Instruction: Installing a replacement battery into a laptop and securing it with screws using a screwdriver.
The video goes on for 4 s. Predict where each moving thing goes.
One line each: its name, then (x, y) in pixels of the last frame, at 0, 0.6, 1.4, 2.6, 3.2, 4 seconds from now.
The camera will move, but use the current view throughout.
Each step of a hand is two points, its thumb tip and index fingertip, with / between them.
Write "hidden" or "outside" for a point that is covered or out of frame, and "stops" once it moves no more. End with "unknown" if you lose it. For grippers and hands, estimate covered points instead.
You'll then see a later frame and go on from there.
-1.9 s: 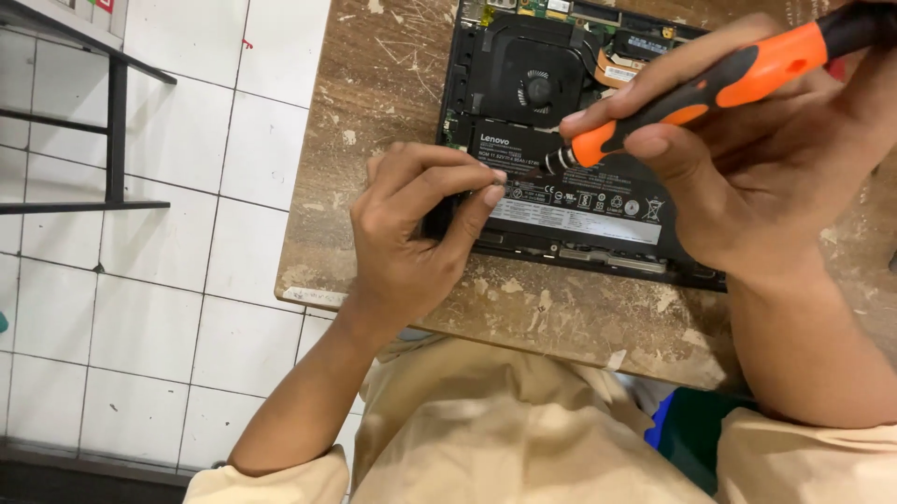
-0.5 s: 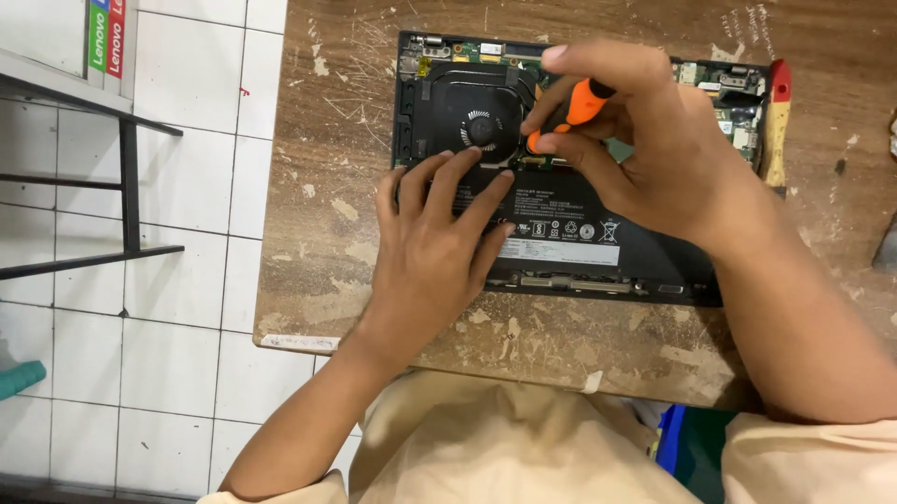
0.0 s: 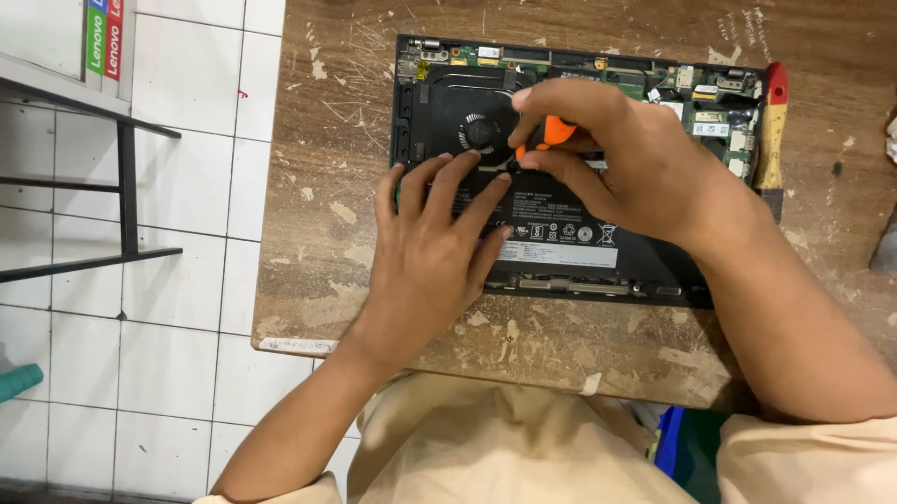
orange and black screwdriver: (552, 133) (568, 106) (559, 120) (546, 113) (604, 62) (870, 86)
left hand: (505, 219)/(500, 177) (593, 120)/(590, 84) (593, 130)/(600, 113) (590, 128)/(561, 108) (539, 119)/(537, 44) (537, 198)/(534, 167)
right hand: (537, 155)/(526, 98) (543, 136)/(576, 115) (543, 144)/(550, 132) (531, 146)/(553, 125) (549, 124)/(586, 69) (801, 110)/outside

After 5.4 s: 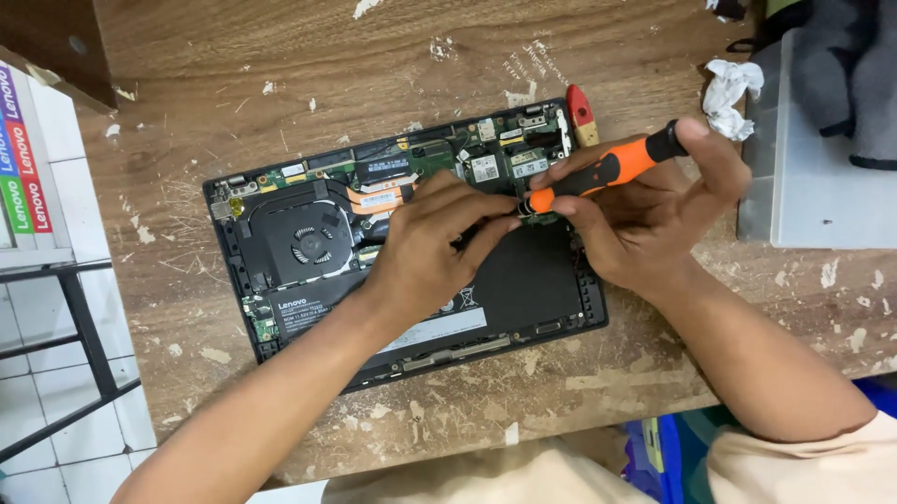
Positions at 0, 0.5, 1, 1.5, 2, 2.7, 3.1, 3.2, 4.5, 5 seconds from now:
orange and black screwdriver: (605, 169) (603, 175) (569, 187) (555, 194) (598, 165) (611, 198) (601, 200) (599, 199) (632, 151) (615, 171)
left hand: (518, 221)/(514, 208) (516, 230)/(513, 197) (502, 246)/(497, 234) (473, 252)/(494, 237) (486, 252)/(491, 244) (503, 251)/(495, 231) (503, 252)/(495, 232) (503, 251)/(495, 231) (513, 339)/(506, 221) (396, 192)/(387, 185)
right hand: (564, 206)/(675, 141) (564, 214)/(677, 142) (539, 217)/(613, 170) (530, 227)/(586, 166) (562, 196)/(655, 149) (585, 208)/(571, 186) (653, 191)/(559, 196) (658, 188)/(558, 193) (600, 175)/(695, 136) (583, 189)/(634, 155)

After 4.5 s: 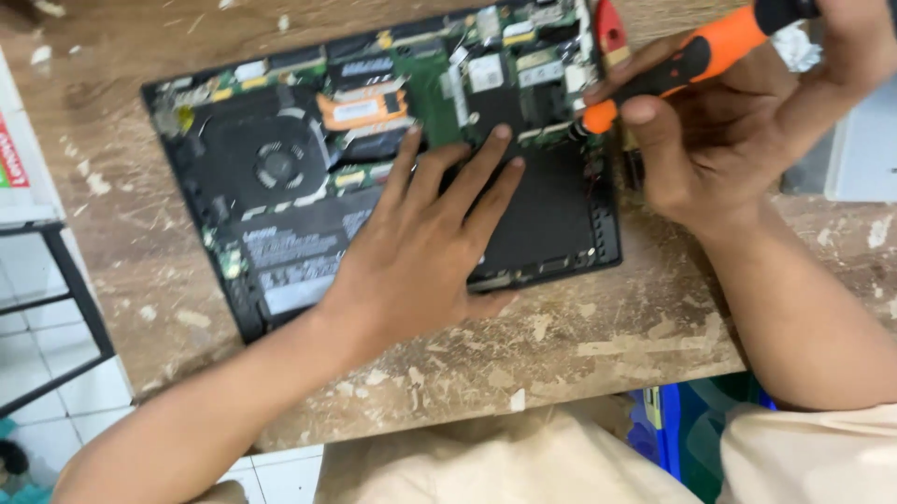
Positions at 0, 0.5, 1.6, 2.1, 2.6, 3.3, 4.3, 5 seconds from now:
orange and black screwdriver: (687, 62) (653, 97) (634, 124) (631, 144) (613, 155) (587, 170) (567, 179) (667, 57)
left hand: (518, 300)/(514, 166) (383, 127)/(372, 117) (462, 234)/(435, 231) (480, 234)/(476, 198) (481, 239)/(480, 200) (486, 250)/(488, 197) (485, 248)/(490, 194) (473, 221)/(479, 193)
right hand: (635, 103)/(795, 24) (610, 124)/(682, 73) (610, 133)/(731, 117) (594, 154)/(707, 117) (580, 184)/(691, 128) (581, 186)/(575, 157) (531, 209)/(532, 174) (622, 117)/outside

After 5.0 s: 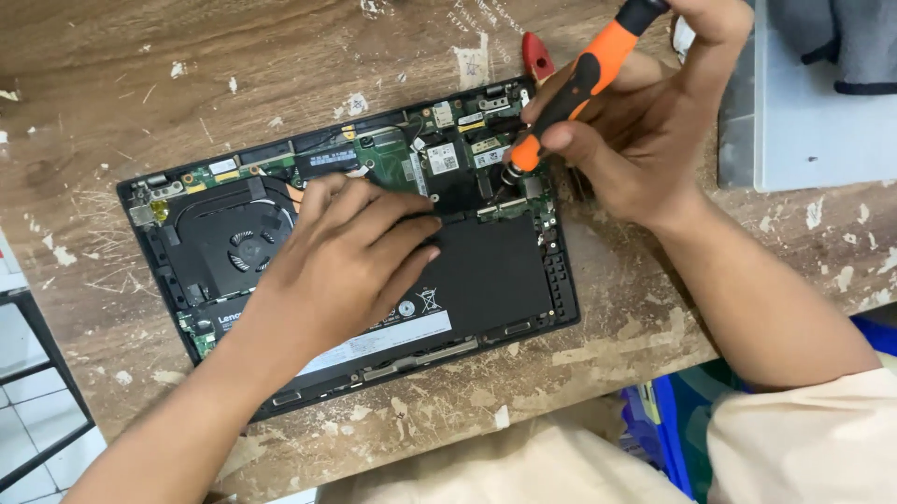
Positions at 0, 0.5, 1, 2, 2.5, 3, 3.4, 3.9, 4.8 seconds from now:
orange and black screwdriver: (575, 90) (552, 108) (564, 113) (428, 224) (135, 405) (127, 403) (151, 413) (117, 441) (104, 448)
left hand: (433, 250)/(435, 223) (296, 203)/(335, 213) (167, 204)/(231, 212) (168, 394)/(162, 398) (182, 391)/(163, 392) (198, 384)/(177, 390) (192, 386)/(171, 393) (88, 499)/outside (91, 479)/(18, 474)
right hand: (549, 143)/(650, 25) (537, 138)/(614, 35) (541, 130)/(550, 129) (429, 240)/(422, 207) (208, 382)/(20, 439) (190, 387)/(37, 421) (213, 394)/(68, 446) (218, 393)/(112, 410) (200, 411)/(84, 417)

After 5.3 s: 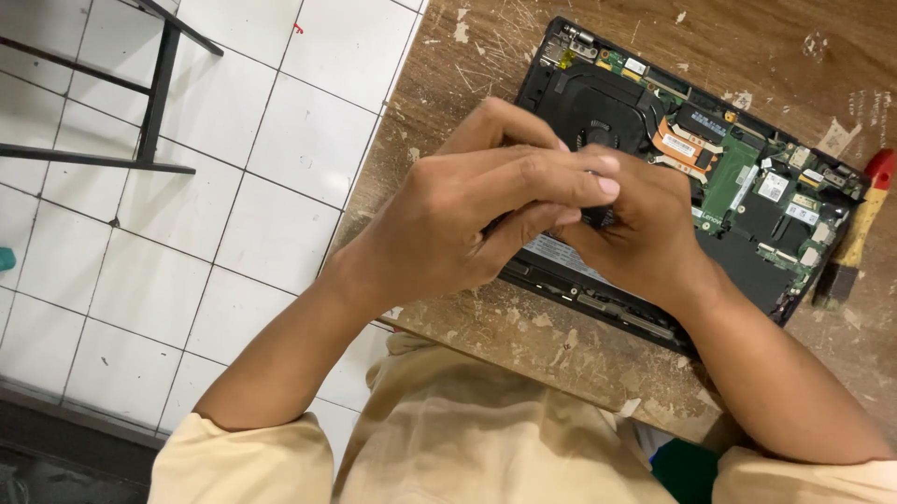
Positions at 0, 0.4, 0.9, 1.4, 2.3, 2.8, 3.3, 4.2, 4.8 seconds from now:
orange and black screwdriver: (561, 200) (549, 202) (552, 219) (557, 209) (537, 195) (540, 192) (547, 209) (540, 199) (543, 197)
left hand: (579, 215)/(601, 195) (585, 211)/(600, 192) (584, 242)/(586, 223) (582, 229)/(590, 221) (568, 215)/(541, 218) (581, 211)/(545, 215) (601, 249)/(553, 218) (595, 238)/(548, 218) (588, 219)/(550, 219)
right hand: (557, 193)/(556, 188) (550, 207)/(545, 189) (548, 215)/(549, 206) (541, 209)/(544, 196) (525, 206)/(540, 188) (537, 206)/(521, 165) (545, 217)/(551, 205) (506, 204)/(565, 203) (526, 203)/(528, 191)

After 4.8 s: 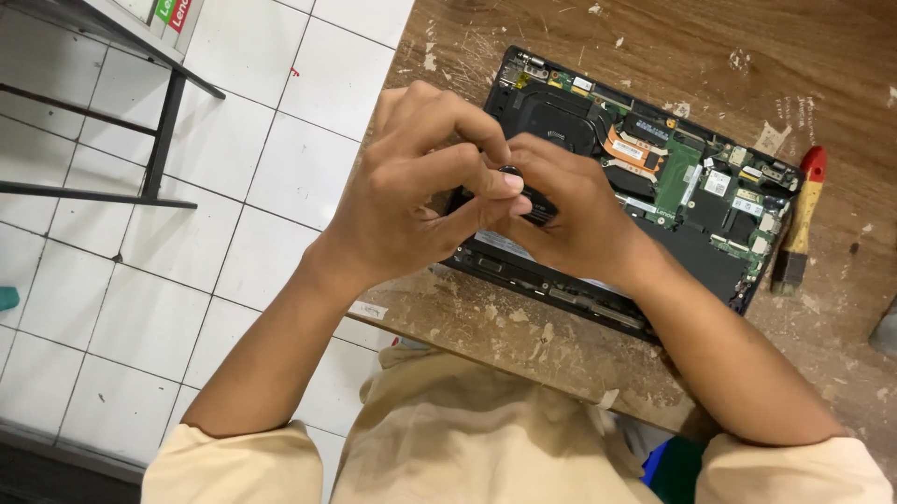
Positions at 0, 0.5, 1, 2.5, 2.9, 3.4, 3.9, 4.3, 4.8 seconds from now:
orange and black screwdriver: (496, 186) (503, 193) (551, 167) (847, 359) outside outside outside outside outside
left hand: (524, 194)/(496, 199) (531, 197)/(509, 199) (467, 173)/(502, 147) (615, 293)/(638, 232) (701, 313)/(720, 235) (700, 291)/(710, 233) (739, 295)/(751, 237) (797, 291)/(830, 260) (768, 257)/(767, 238)
right hand: (489, 198)/(488, 187) (474, 204)/(495, 196) (509, 188)/(520, 173) (849, 356)/outside outside outside outside outside outside

